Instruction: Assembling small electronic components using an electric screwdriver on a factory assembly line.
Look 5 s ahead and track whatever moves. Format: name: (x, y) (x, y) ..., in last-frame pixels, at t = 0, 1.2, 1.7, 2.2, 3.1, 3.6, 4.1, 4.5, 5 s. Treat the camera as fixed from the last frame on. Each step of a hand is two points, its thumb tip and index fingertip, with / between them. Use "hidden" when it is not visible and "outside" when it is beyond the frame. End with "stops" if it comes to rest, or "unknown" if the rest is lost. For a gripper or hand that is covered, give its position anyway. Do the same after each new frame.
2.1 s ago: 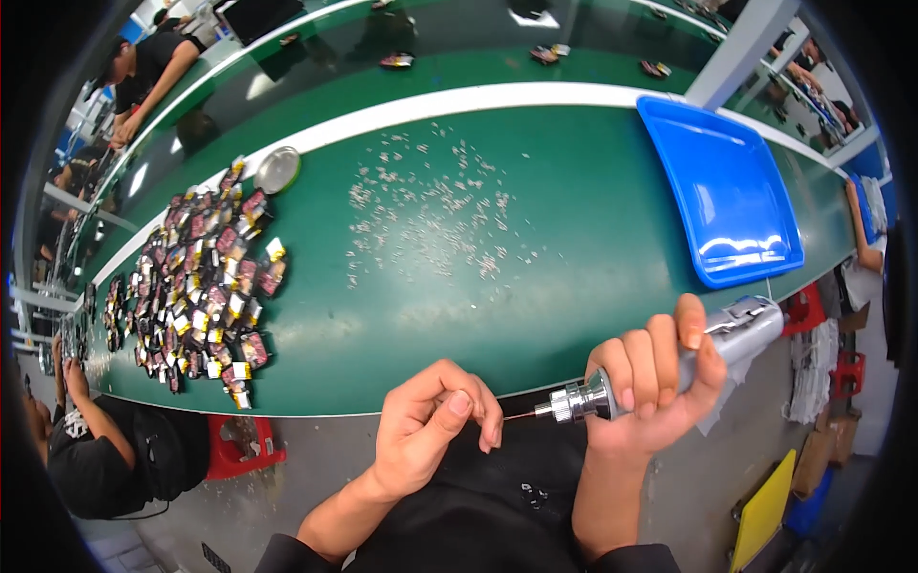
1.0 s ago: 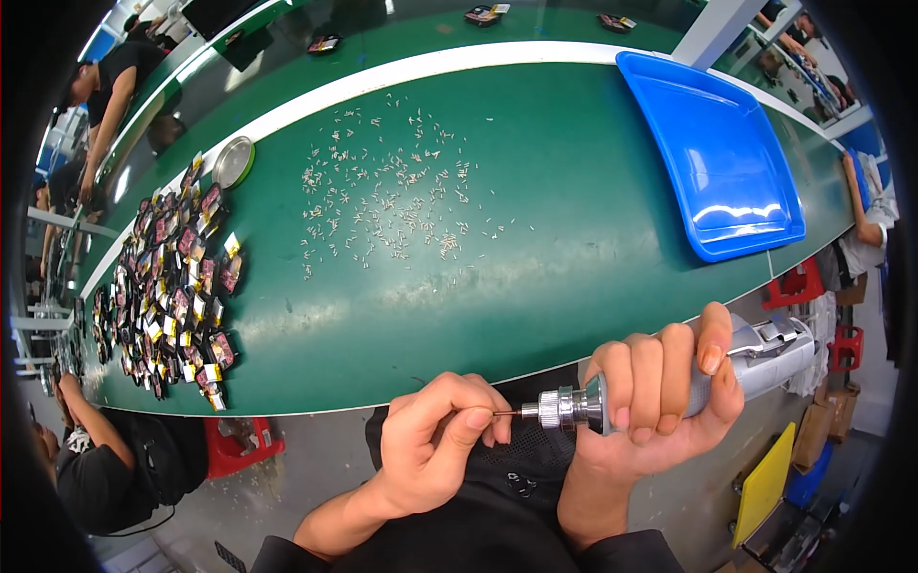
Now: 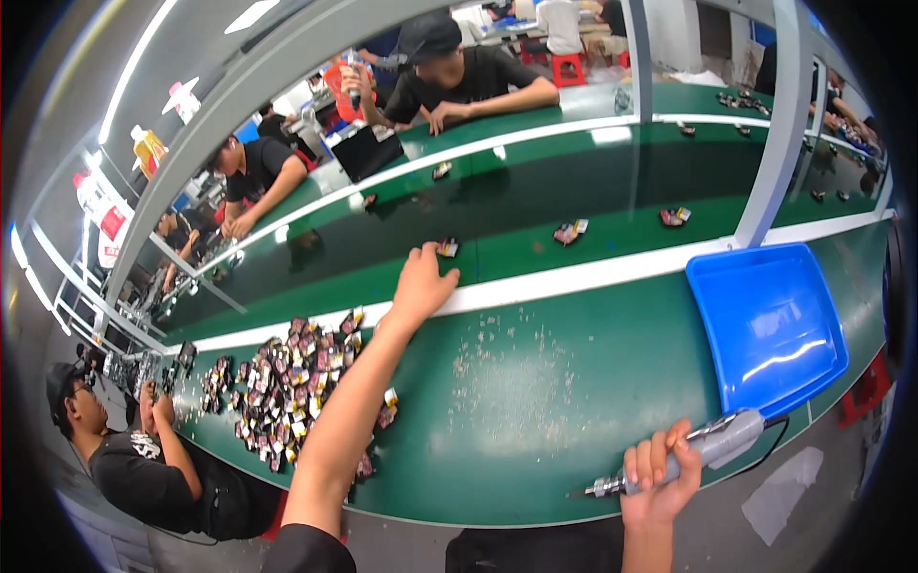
silver electric screwdriver: (677, 458) (634, 515) (603, 532) (635, 507) (588, 485) (610, 471) (667, 461) (670, 466) (681, 463)
small black and pink electronic module: (448, 248) (518, 494) (533, 494) (529, 497) (534, 502) hidden hidden hidden hidden
left hand: (453, 272)/(437, 246) (502, 517)/(521, 490) (521, 519)/(535, 498) (516, 529)/(531, 504) (525, 540)/(536, 505) (520, 531)/(527, 499) (342, 418)/(329, 393) (525, 471)/(535, 454) (546, 485)/(543, 475)
right hand: (688, 440)/(678, 445) (631, 510)/(621, 510) (570, 528)/(565, 525) (659, 497)/(647, 498) (569, 482)/(591, 481) (616, 471)/(611, 465) (671, 438)/(664, 437) (670, 453)/(661, 450) (689, 441)/(683, 436)

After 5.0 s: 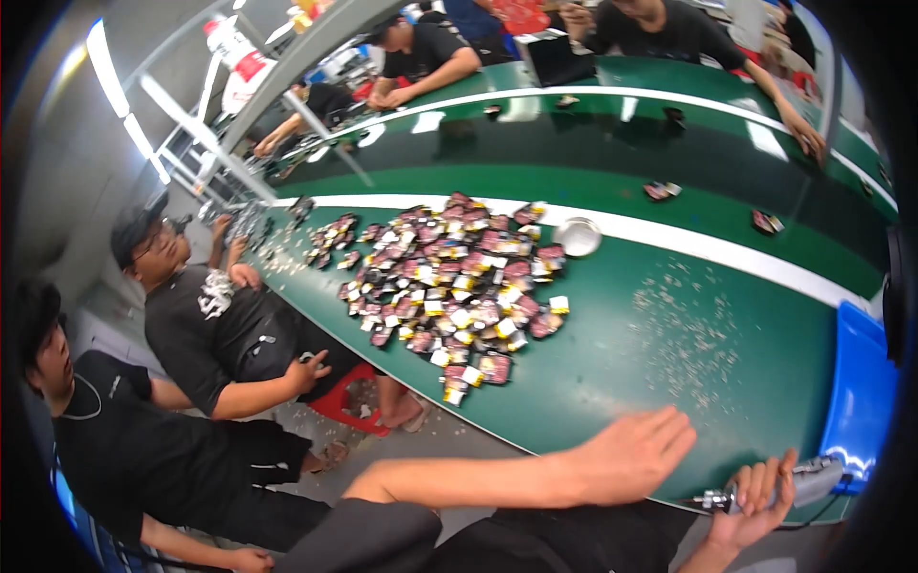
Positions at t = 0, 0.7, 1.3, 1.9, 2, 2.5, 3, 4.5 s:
silver electric screwdriver: (775, 488) (764, 506) (765, 512) (770, 513) (766, 509) (772, 486) (782, 478) (722, 533)
small black and pink electronic module: (658, 191) (658, 191) (658, 191) (658, 191) (658, 191) (658, 191) hidden (677, 493)
left hand: (671, 459)/(675, 446) (687, 504)/(687, 497) (679, 508)/(676, 504) (676, 510)/(682, 500) (678, 513)/(691, 491) (596, 208)/(585, 185) (595, 184)/(592, 174) (652, 492)/(684, 478)
right hand: (790, 470)/(789, 462) (805, 494)/(802, 487) (798, 495)/(799, 485) (799, 496)/(795, 492) (798, 492)/(795, 488) (792, 468)/(791, 462) (791, 466)/(790, 457) (702, 525)/(700, 516)

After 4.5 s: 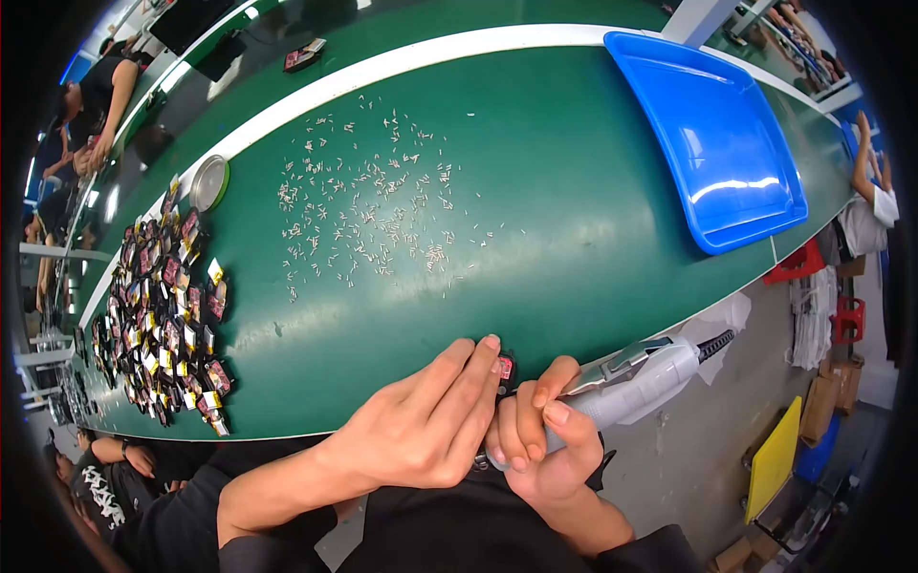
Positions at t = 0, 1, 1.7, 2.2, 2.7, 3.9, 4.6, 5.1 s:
silver electric screwdriver: (600, 398) (651, 341) (630, 352) (651, 353) (631, 305) (649, 305) (677, 421) (694, 432)
left hand: (462, 396)/(484, 362) (454, 416)/(477, 377) (460, 414)/(476, 379) (464, 406)/(475, 368) (148, 326)/(126, 307) (299, 281)/(293, 272) (447, 454)/(468, 453) (481, 454)/(484, 458)
right hand: (558, 404)/(547, 395) (675, 318)/(654, 315) (586, 356)/(600, 343) (608, 429)/(616, 400) (639, 288)/(624, 284) (647, 294)/(634, 289) (733, 380)/(717, 375) (751, 406)/(737, 401)

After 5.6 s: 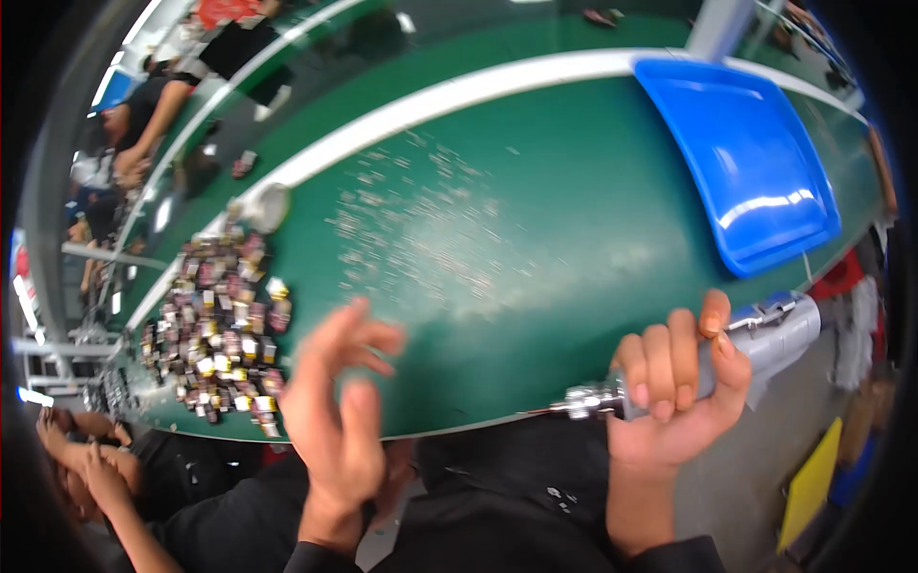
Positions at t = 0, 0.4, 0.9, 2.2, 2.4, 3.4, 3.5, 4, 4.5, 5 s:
silver electric screwdriver: (691, 368) (677, 343) (682, 340) (651, 415) (624, 440) (672, 402) (668, 395) (657, 399) (658, 410) (640, 403)
small black and pink electronic module: (244, 165) (261, 168) (291, 166) (550, 403) stops
left hand: (365, 371)/(354, 300) (276, 171)/(251, 171) (306, 173)/(301, 145) (521, 425)/(528, 401) (520, 424)/(532, 400) (516, 431)/(528, 408) (516, 431)/(528, 408) (515, 435)/(532, 409) (514, 454)/(532, 411) (528, 438)/(534, 403)
right hand: (727, 337)/(715, 321) (687, 318)/(674, 304) (680, 325)/(666, 313) (624, 414)/(613, 405) (587, 460)/(572, 454) (712, 395)/(694, 394) (706, 382)/(689, 382) (686, 398)/(680, 397) (707, 409)/(697, 413) (696, 386)/(681, 398)

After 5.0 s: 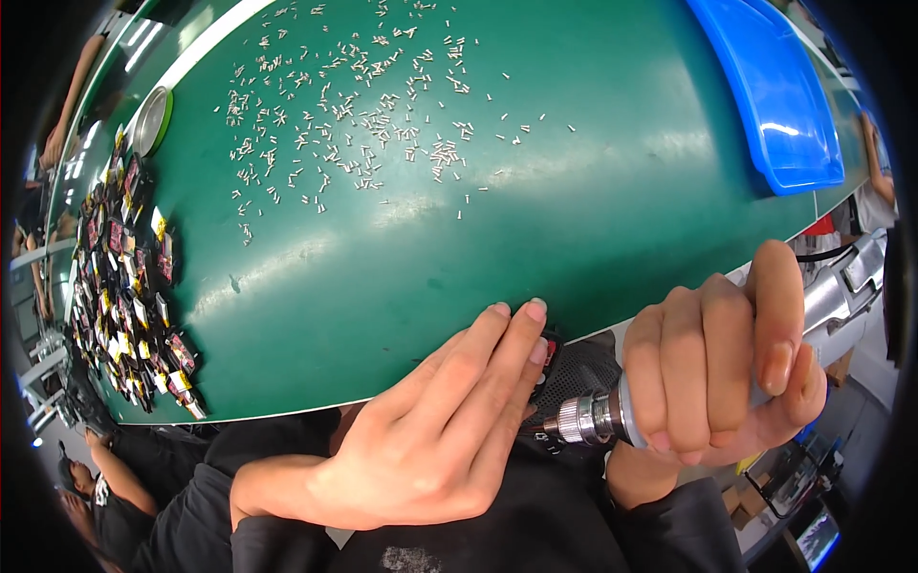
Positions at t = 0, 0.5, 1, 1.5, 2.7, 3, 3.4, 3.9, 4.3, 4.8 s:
silver electric screwdriver: (717, 365) (714, 363) (713, 364) (737, 360) (755, 366) (774, 381) (779, 373) (781, 411) (749, 412) (671, 409)
small black and pink electronic module: (545, 357) (545, 357) (544, 355) (566, 352) (565, 352) (564, 350) (566, 351) (572, 342) (574, 354) (578, 359)
left hand: (508, 390)/(514, 344) (513, 386)/(513, 341) (514, 386)/(516, 342) (526, 386)/(544, 334) (531, 386)/(546, 336) (515, 360)/(539, 335) (504, 408)/(547, 342) (520, 358)/(557, 324) (530, 356)/(548, 344) (546, 375)/(557, 348)
right hand: (815, 353)/(777, 362) (813, 334)/(779, 347) (809, 334)/(779, 342) (822, 333)/(795, 336) (833, 349)/(813, 354) (852, 384)/(837, 373) (850, 381)/(834, 371) (840, 422)/(818, 411) (761, 423)/(738, 413) (619, 412)/(600, 397)

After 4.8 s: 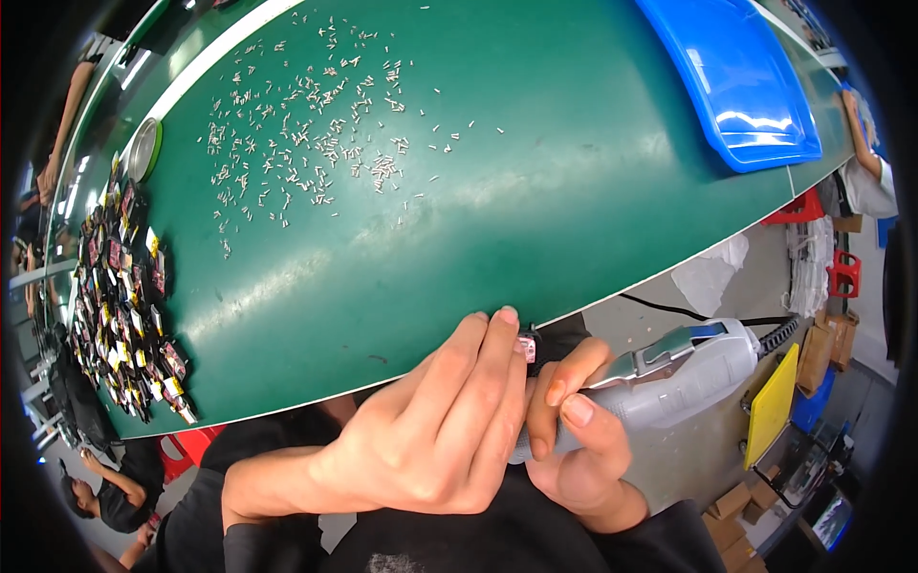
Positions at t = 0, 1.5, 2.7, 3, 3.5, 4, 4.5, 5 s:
silver electric screwdriver: (631, 398) (756, 360) (669, 253) (646, 242) (686, 193) (677, 195) (674, 203) (678, 204)
small black and pink electronic module: (526, 351) (478, 313) (486, 309) (488, 313) (470, 304) (83, 323) hidden hidden
left hand: (497, 368)/(502, 341) (411, 346)/(443, 293) (418, 361)/(437, 305) (418, 366)/(443, 310) (426, 365)/(433, 307) (96, 334)/(73, 315) (200, 166)/(190, 132) (196, 167)/(205, 144)
right hand: (573, 403)/(555, 390) (841, 365)/(824, 352) (791, 192)/(758, 196) (769, 204)/(732, 210) (542, 245)/(589, 224) (689, 162)/(676, 162) (677, 171)/(663, 165) (675, 182)/(654, 179)

